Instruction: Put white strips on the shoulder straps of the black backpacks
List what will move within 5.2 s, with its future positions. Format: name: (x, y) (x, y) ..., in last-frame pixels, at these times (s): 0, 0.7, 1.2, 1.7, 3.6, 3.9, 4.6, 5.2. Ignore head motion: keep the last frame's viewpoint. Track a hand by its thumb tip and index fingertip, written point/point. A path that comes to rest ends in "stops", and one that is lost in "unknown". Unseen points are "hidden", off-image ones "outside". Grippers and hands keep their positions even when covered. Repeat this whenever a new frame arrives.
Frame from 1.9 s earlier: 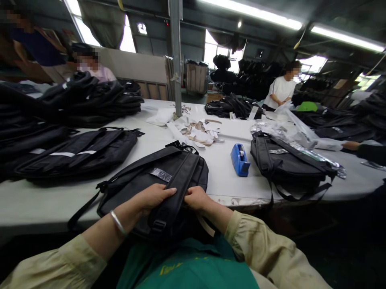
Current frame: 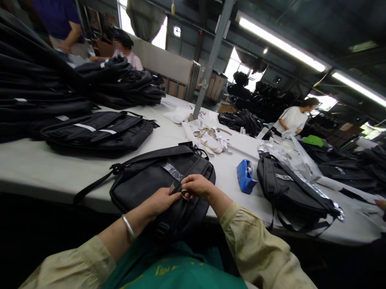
black backpack: (164, 186) (163, 186) (163, 186) (164, 185) hidden (165, 178) (165, 185) (165, 184)
white paper strip: (184, 195) (173, 188) (181, 197) (176, 191) hidden (179, 196) stops
left hand: (186, 194)/(184, 199) (180, 190)/(177, 202) (178, 193)/(173, 202) (179, 193)/(178, 198) unknown
right hand: (181, 189)/(182, 186) (180, 183)/(179, 184) (172, 189)/(174, 191) (177, 197)/(174, 197) (251, 185)/(251, 186) (247, 186)/(247, 189) (182, 199)/(185, 203) (181, 199)/(187, 203)

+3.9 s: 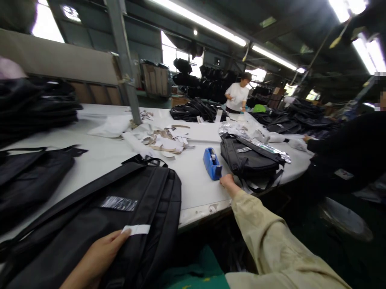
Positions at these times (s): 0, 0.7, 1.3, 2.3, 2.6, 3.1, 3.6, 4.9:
black backpack: (106, 221) (107, 230) (106, 229) (107, 227) (107, 230) (112, 234) (159, 212) (152, 212)
white paper strip: (136, 230) (141, 227) (144, 226) (144, 224) (153, 221) (186, 191) stops
left hand: (133, 229)/(135, 232) (134, 230)/(137, 239) (136, 226)/(137, 238) (136, 221)/(140, 232) (140, 220)/(145, 233) (24, 231)/(15, 238) (89, 252)/(97, 246) unknown
right hand: (216, 175)/(217, 178) (143, 230)/(147, 234) (140, 233)/(149, 232) (143, 225)/(152, 231) (146, 224)/(157, 231) (162, 254)/(161, 255) (209, 184)/(209, 180) (114, 240)/(114, 228)

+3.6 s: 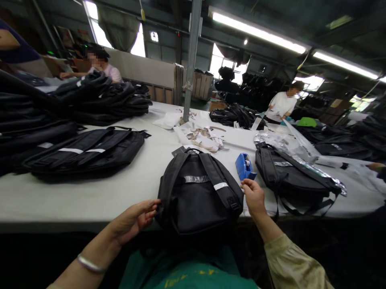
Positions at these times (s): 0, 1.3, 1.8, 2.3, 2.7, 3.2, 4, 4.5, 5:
right hand: (243, 185)/(243, 182) (168, 204)/(168, 196) unknown

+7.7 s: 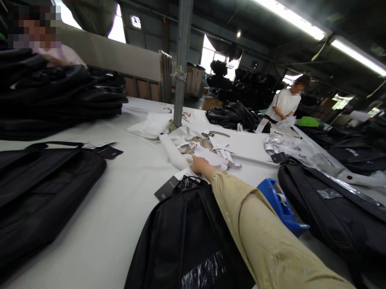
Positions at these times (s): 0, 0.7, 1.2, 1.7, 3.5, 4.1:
white paper strip: hidden (209, 129) outside outside outside outside
right hand: (192, 165)/(192, 160) (217, 129)/(214, 127) outside outside outside outside

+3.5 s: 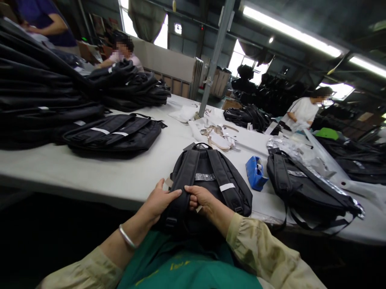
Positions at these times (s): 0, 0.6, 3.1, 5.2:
white paper strip: (196, 206) (190, 189) (175, 185) hidden
left hand: (183, 190)/(171, 181) (181, 190)/(181, 193) (178, 185)/(180, 189) unknown
right hand: (185, 187)/(191, 194) (194, 192)/(194, 192) (174, 188)/(176, 184) (252, 176)/(252, 180)

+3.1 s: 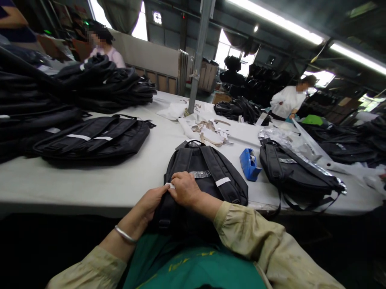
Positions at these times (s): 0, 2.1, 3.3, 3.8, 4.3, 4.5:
white paper strip: (170, 186) hidden (180, 191) (176, 190) (172, 189) (175, 186)
right hand: (168, 190)/(171, 186) (246, 169)/(247, 172) (178, 189)/(188, 194) (188, 184)/(191, 194) (178, 188)/(180, 195) (174, 189)/(174, 192)

